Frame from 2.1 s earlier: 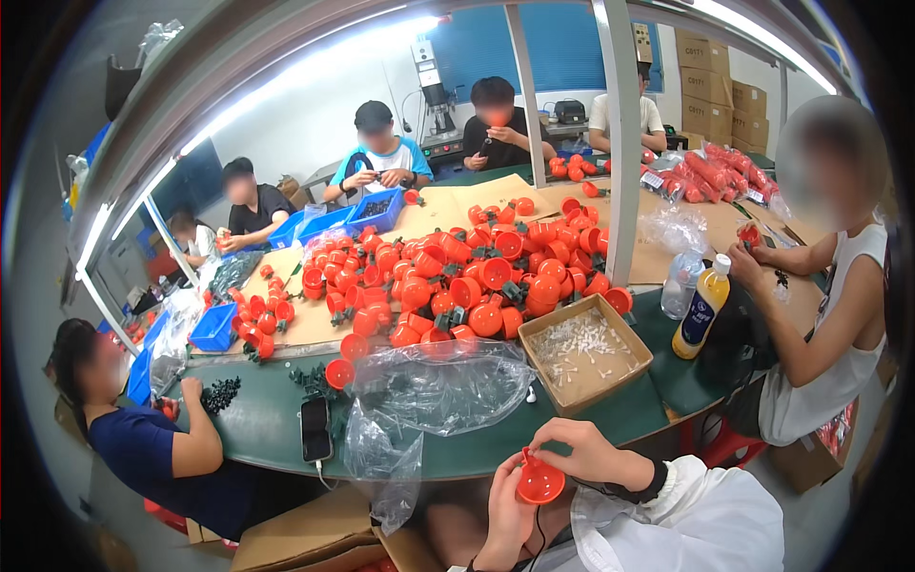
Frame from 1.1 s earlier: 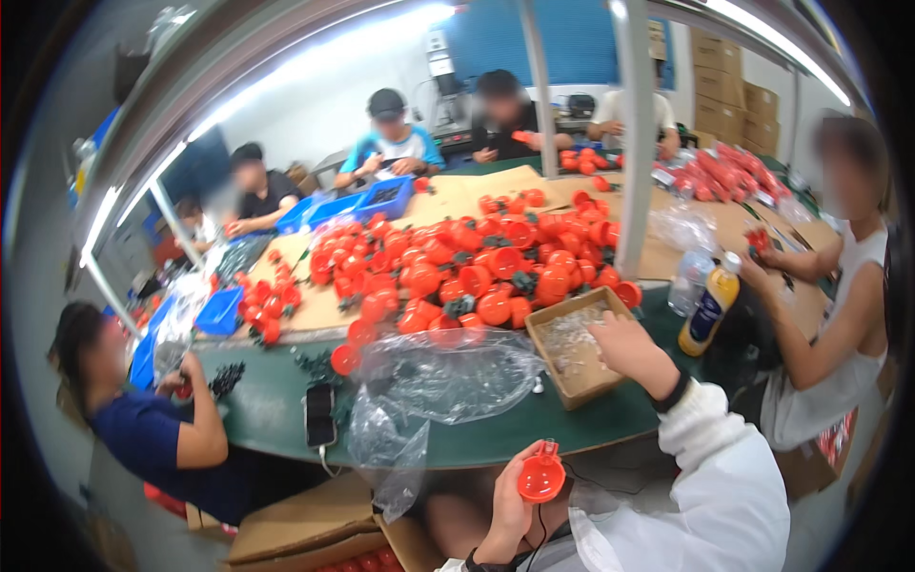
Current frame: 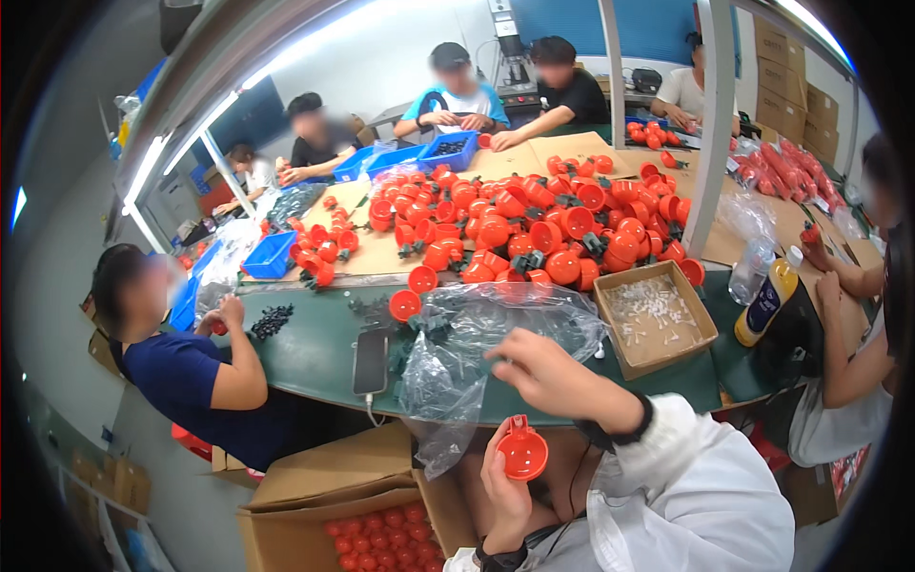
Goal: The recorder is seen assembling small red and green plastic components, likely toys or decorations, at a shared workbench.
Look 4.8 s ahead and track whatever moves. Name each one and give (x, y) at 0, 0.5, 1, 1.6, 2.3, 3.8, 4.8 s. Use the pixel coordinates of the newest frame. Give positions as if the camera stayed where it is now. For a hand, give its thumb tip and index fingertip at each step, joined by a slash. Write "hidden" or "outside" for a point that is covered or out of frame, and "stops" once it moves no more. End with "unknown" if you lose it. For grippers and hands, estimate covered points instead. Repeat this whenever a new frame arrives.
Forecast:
red plastic cup: (522, 453) (570, 444) (565, 433) (587, 457) (591, 460) hidden hidden
dark green plastic clip: (493, 360) (615, 412) (617, 413) (619, 413) (616, 426) hidden hidden
left hand: (493, 450)/(505, 421) (548, 432)/(582, 410) (542, 422)/(569, 404) (558, 430)/(594, 426) (562, 434)/(595, 429) (395, 524)/(399, 527) (269, 556)/(267, 537)
right hand: (502, 371)/(489, 352) (629, 408)/(616, 409) (606, 424)/(602, 389) (623, 432)/(610, 403) (621, 439)/(606, 418) (498, 293)/(498, 242) (644, 334)/(646, 330)

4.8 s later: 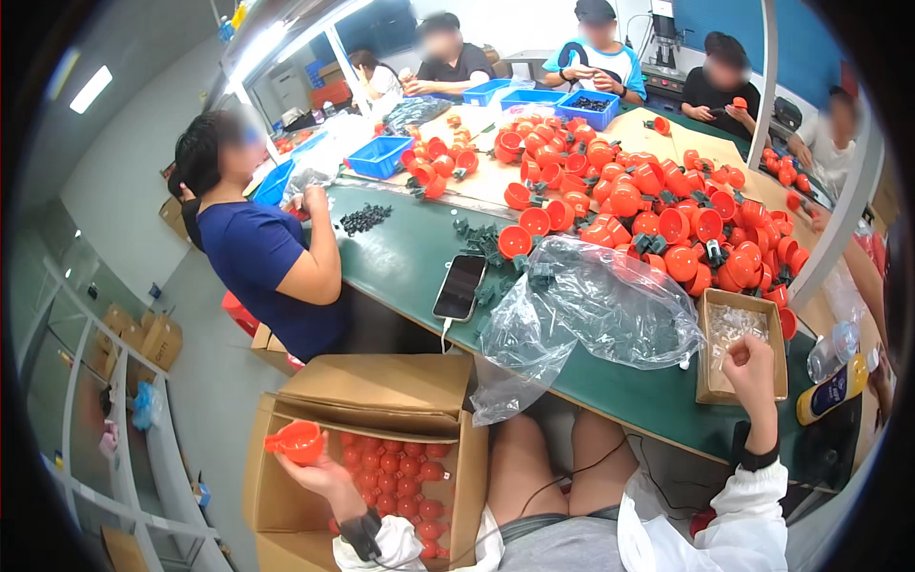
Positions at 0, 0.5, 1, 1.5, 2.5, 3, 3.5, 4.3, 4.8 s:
red plastic cup: (297, 442) (583, 484) (587, 488) (590, 484) (597, 475) (620, 467) (673, 426) (613, 437) (601, 447)
left hand: (278, 448)/(284, 428) (565, 460)/(587, 449) (572, 463)/(592, 455) (575, 461)/(597, 455) (606, 444)/(615, 444) (632, 429)/(641, 425) (686, 383)/(692, 388) (600, 415)/(615, 400) (587, 423)/(604, 407)
right hand: (727, 359)/(731, 357) (611, 452)/(606, 447) (612, 451)/(605, 447) (616, 447)/(605, 443) (715, 335)/(715, 333) (732, 348)/(733, 344) (734, 352)/(739, 345) (721, 342)/(721, 339) (622, 418)/(623, 408)

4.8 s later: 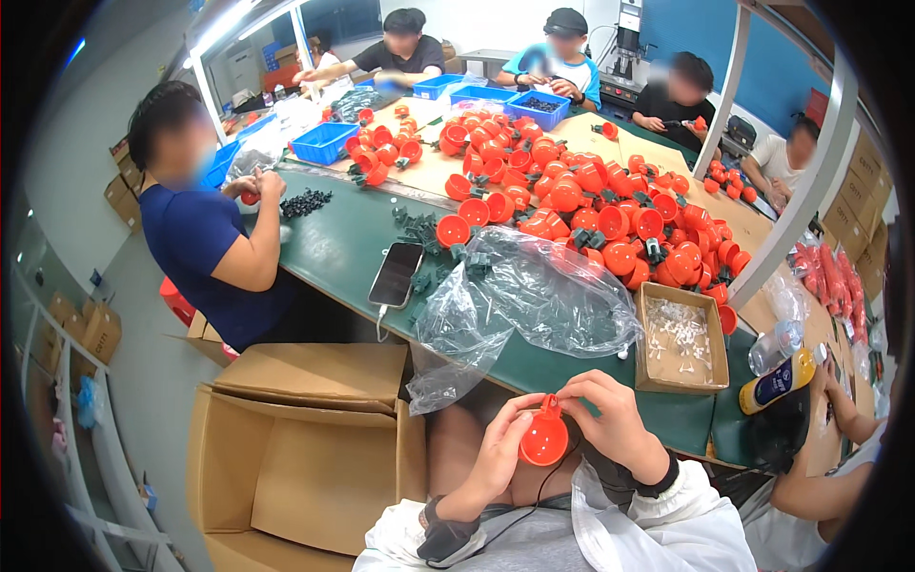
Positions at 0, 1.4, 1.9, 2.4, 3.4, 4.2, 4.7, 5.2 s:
red plastic cup: (543, 436) (481, 441) (501, 449) (501, 456) (428, 452) hidden hidden hidden
dark green plastic clip: hidden (520, 357) (537, 415) (531, 430) hidden hidden hidden hidden
cardboard divider sheets: (322, 483) (322, 483) (322, 483) (322, 483) (322, 483) (335, 465) (329, 458) (323, 464)
left hand: (528, 412)/(544, 397) (450, 415)/(490, 407) (469, 420)/(509, 416) (474, 426)/(507, 427) (451, 455)/(429, 436) (326, 472)/(318, 476) (338, 374)/(325, 369) (301, 488)/(312, 476)
right hand: (563, 406)/(564, 397) (537, 372)/(516, 341) (549, 427)/(515, 401) (545, 449)/(508, 433) (465, 445)/(441, 432) (498, 427)/(479, 403) (509, 443)/(493, 429) (518, 438)/(500, 427)

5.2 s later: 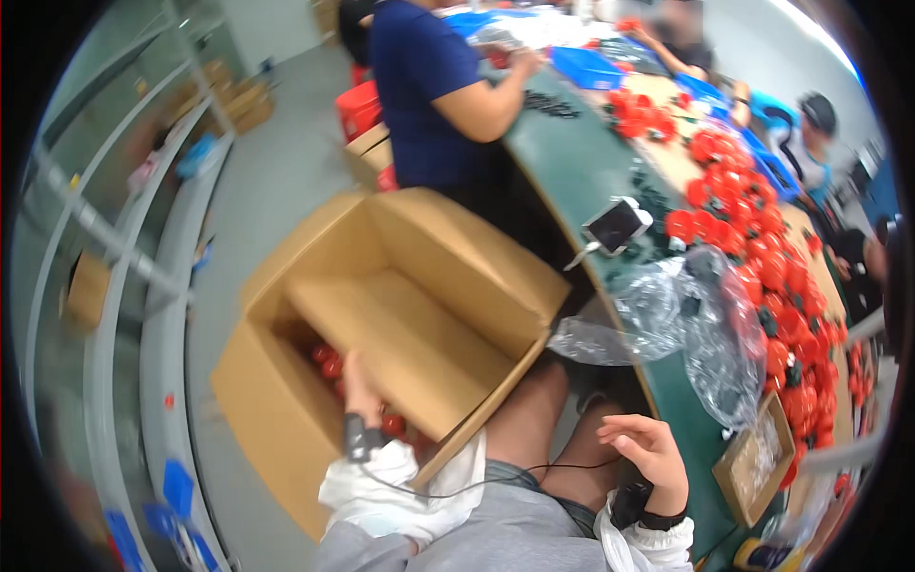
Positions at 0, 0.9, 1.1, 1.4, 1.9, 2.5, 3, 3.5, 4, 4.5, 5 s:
red plastic cup: hidden hidden hidden hidden (724, 416) (620, 471) (623, 467) (649, 464) (642, 462) (635, 452) (597, 434)
cardboard divider sheets: (400, 343) (438, 291) stops
left hand: (358, 349)/(374, 344) (435, 370)/(426, 348) (416, 361)/(419, 345) (408, 370)/(395, 375) (739, 377)/(736, 415) (636, 439)/(641, 456) (635, 442)/(641, 447) (660, 435)/(667, 428) (656, 444)/(661, 428) (646, 434)/(653, 418) (618, 403)/(618, 399)
right hand: (613, 442)/(604, 423) (612, 416)/(603, 398) (642, 427)/(637, 406) (573, 439)/(561, 419) (742, 462)/(738, 456) (752, 431)/(753, 435) (761, 433)/(761, 435) (743, 441)/(740, 440) (681, 447)/(684, 440) (667, 438)/(672, 429) (668, 317)/(671, 306)

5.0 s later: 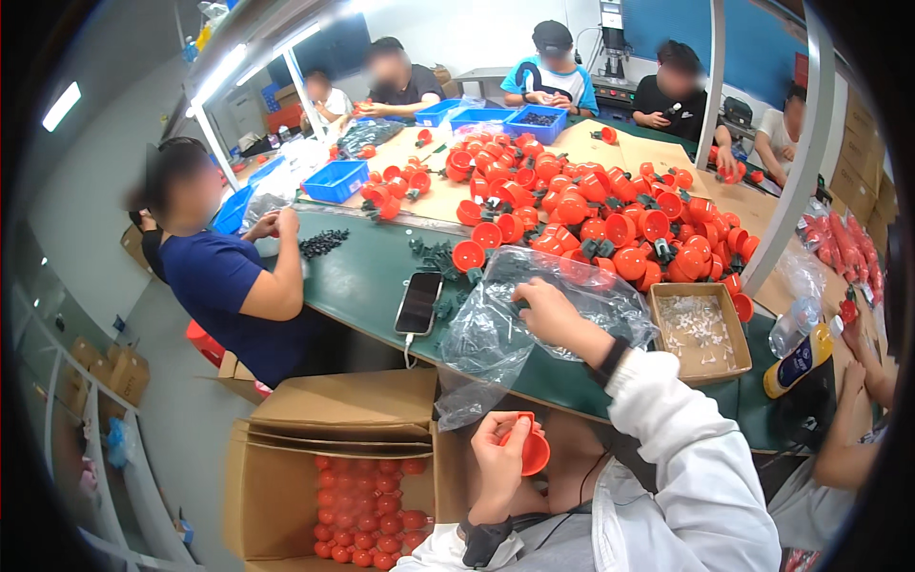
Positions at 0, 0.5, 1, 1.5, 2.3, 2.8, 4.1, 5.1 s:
red plastic cup: (529, 450) (543, 444) (560, 439) (572, 440) (553, 440) (548, 438) (547, 452) (603, 193)
dark green plastic clip: (520, 303) (634, 311) hidden hidden (620, 400) (587, 412) (579, 439) (630, 208)
left hand: (524, 418)/(523, 415) (525, 424)/(544, 413) (549, 419)/(569, 407) (554, 419)/(577, 411) (530, 417)/(566, 410) (528, 417)/(567, 413) (526, 427)/(555, 429) (431, 446)/(435, 436)
right hand: (521, 321)/(518, 311) (633, 322)/(625, 313) (685, 342)/(686, 338) (616, 409)/(610, 401) (612, 404)/(606, 396) (593, 408)/(579, 399) (578, 445)/(567, 427) (619, 242)/(619, 211)

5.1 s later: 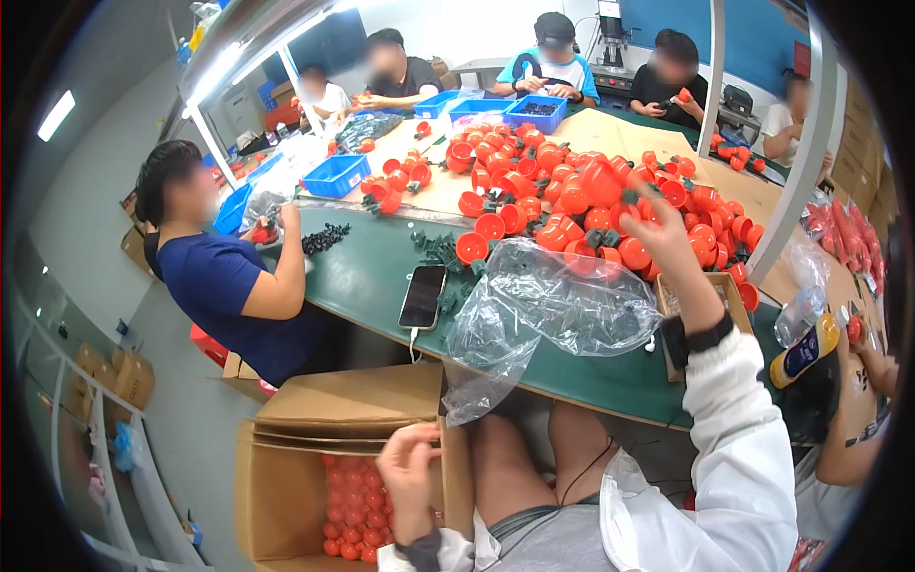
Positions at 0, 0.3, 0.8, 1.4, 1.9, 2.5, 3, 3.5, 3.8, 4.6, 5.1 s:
red plastic cup: hidden hidden hidden hidden (534, 467) (564, 467) (537, 461) (524, 453) (500, 441) (530, 456) (547, 464)
dark green plastic clip: hidden hidden hidden hidden hidden hidden hidden hidden (458, 313) (701, 301) (707, 319)
left hand: (432, 445)/(436, 434) (395, 492)/(396, 495) (391, 485)/(371, 478) (315, 451)/(308, 441) (510, 446)/(537, 424) (551, 445)/(564, 429) (534, 433)/(537, 424) (521, 426)/(525, 424) (495, 411)/(495, 406) (521, 431)/(535, 426) (545, 438)/(557, 435)
right hand: (619, 231)/(618, 200) (556, 330)/(558, 329) (714, 313)/(715, 310) (696, 354)/(698, 342) (635, 387)/(631, 385) (583, 439)/(579, 437) (542, 409)/(538, 400) (498, 327)/(486, 314) (455, 338)/(457, 305) (710, 305)/(698, 292) (697, 333)/(704, 329)

